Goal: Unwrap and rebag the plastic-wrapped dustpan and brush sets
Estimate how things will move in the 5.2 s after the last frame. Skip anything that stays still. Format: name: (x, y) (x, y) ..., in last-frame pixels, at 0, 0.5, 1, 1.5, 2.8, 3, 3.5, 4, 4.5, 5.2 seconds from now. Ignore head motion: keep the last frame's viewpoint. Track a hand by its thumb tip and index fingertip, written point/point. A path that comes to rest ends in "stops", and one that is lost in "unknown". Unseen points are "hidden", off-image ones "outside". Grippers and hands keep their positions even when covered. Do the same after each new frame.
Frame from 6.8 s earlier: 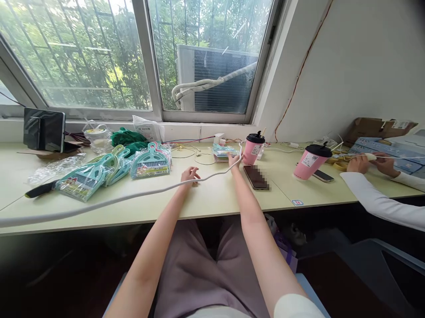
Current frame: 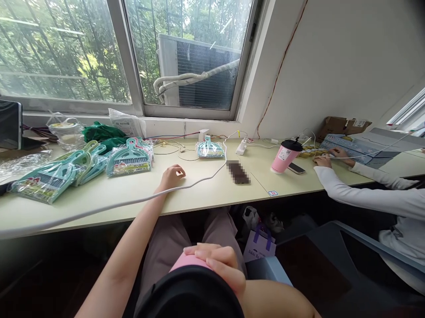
pink cup with black lid: (191, 284) (195, 286) (234, 177) (247, 141) (239, 145) stops
teal dustpan: (129, 159) (129, 159) (129, 159) (129, 159) (129, 159) (129, 159) (130, 158) (163, 160) (193, 163) (193, 165)
small teal hand brush: (130, 157) (130, 157) (130, 157) (130, 157) (130, 157) (130, 157) (131, 156) (163, 158) (193, 162) (193, 164)
colorful paper label card: (131, 168) (131, 168) (131, 168) (131, 168) (131, 168) (131, 168) (135, 168) (166, 168) (193, 171) (193, 173)
clear plastic bag: (129, 162) (129, 162) (129, 162) (129, 162) (129, 162) (129, 162) (131, 160) (163, 162) (193, 165) (193, 166)
left hand: (186, 174)/(185, 177) (185, 175)/(185, 176) (184, 174)/(184, 175) (182, 171)/(183, 173) (181, 172)/(183, 174) (181, 173)/(181, 176) (130, 163)/(114, 159) (151, 168)/(149, 164) (190, 177)/(191, 172) (185, 177)/(186, 173)
right hand: (187, 304)/(210, 267) (194, 283)/(201, 265) unknown

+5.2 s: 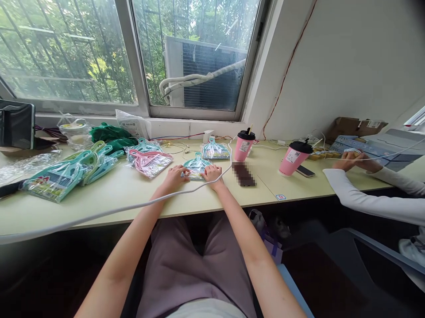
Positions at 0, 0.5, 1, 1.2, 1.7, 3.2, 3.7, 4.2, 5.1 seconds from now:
teal dustpan: (197, 166) (198, 165) (198, 164) (198, 164) (192, 164) (191, 170) (188, 167) (184, 156) (181, 154)
small teal hand brush: (197, 165) (198, 165) (199, 163) (198, 163) (192, 163) (191, 169) (188, 167) (185, 158) (182, 156)
colorful paper label card: (197, 175) (199, 173) hidden hidden hidden (189, 178) (189, 177) (189, 170) (189, 167)
clear plastic bag: (197, 168) (198, 166) (198, 164) (198, 164) (191, 165) (190, 172) (189, 171) (185, 160) (183, 157)
left hand: (189, 178)/(190, 174) (198, 177)/(200, 170) (201, 178)/(201, 169) (200, 177)/(200, 168) (194, 176)/(193, 167) (183, 158)/(178, 158) (174, 158)/(172, 162) (163, 154)/(164, 156) (160, 154)/(161, 157)
right hand: (201, 172)/(204, 174) (203, 173)/(203, 173) (200, 173)/(199, 173) (199, 175)/(199, 173) (198, 177)/(199, 178) (199, 183)/(195, 182) (203, 184)/(200, 189) (194, 172)/(194, 175) (198, 167)/(196, 166)

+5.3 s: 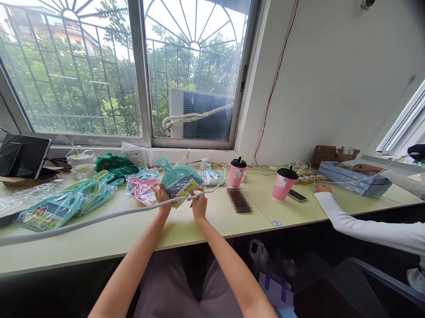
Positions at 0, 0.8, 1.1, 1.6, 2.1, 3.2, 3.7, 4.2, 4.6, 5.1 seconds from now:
teal dustpan: (180, 181) (185, 200) (191, 203) (191, 212) (209, 206) (191, 205) (192, 204) (187, 201) (181, 210) (181, 212)
small teal hand brush: (181, 183) (185, 199) (190, 202) (191, 211) (208, 206) (189, 209) (190, 208) (203, 207) (212, 206) (214, 206)
colorful paper label card: (186, 193) (188, 207) (194, 211) (197, 209) (215, 201) (228, 204) stops
clear plastic bag: (181, 183) (180, 192) (182, 190) (177, 190) hidden (145, 191) stops
left hand: (160, 182)/(161, 186) (165, 183)/(165, 189) (171, 180)/(171, 182) (183, 191)/(180, 195) unknown
right hand: (193, 193)/(193, 191) (195, 202)/(201, 207) (201, 207)/(208, 212) (202, 205)/(208, 208) (219, 200)/(225, 203) (190, 200)/(190, 200) (189, 194)/(189, 193) unknown

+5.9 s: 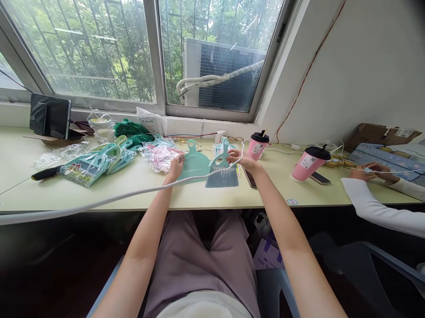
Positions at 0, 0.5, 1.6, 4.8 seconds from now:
small teal hand brush: (222, 169) (197, 172) (194, 166) (196, 158)
colorful paper label card: (239, 169) (234, 165) (226, 163) (203, 164)
left hand: (185, 158)/(188, 156) (197, 163)/(196, 161) (186, 157)/(183, 163) (197, 164)/(188, 155)
right hand: (223, 158)/(224, 157) (203, 159)/(205, 154) (217, 163)/(218, 161) (205, 164)/(204, 164)

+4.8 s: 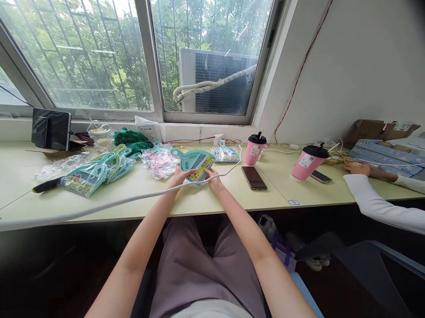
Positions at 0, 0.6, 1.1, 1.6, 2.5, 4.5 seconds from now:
teal dustpan: (195, 164) (209, 160) (228, 165) (229, 173) (238, 207) (228, 165)
small teal hand brush: (195, 163) (210, 159) (228, 164) (228, 171) (236, 204) (228, 162)
colorful paper label card: (201, 169) (214, 166) (235, 169) (237, 176) (246, 209) (231, 175)
clear plastic bag: (159, 163) (163, 165) (189, 186) (201, 180) (201, 182) (216, 151)
left hand: (196, 169)/(186, 161) (185, 169)/(181, 159) (179, 193)/(195, 194) (209, 191)/(220, 191) (203, 190)/(203, 191) (215, 173)/(214, 158)
right hand: (204, 169)/(203, 168) (215, 167)/(216, 164) (234, 170)/(235, 167) (238, 177)/(239, 172) (247, 210)/(248, 206) (231, 176)/(233, 170)

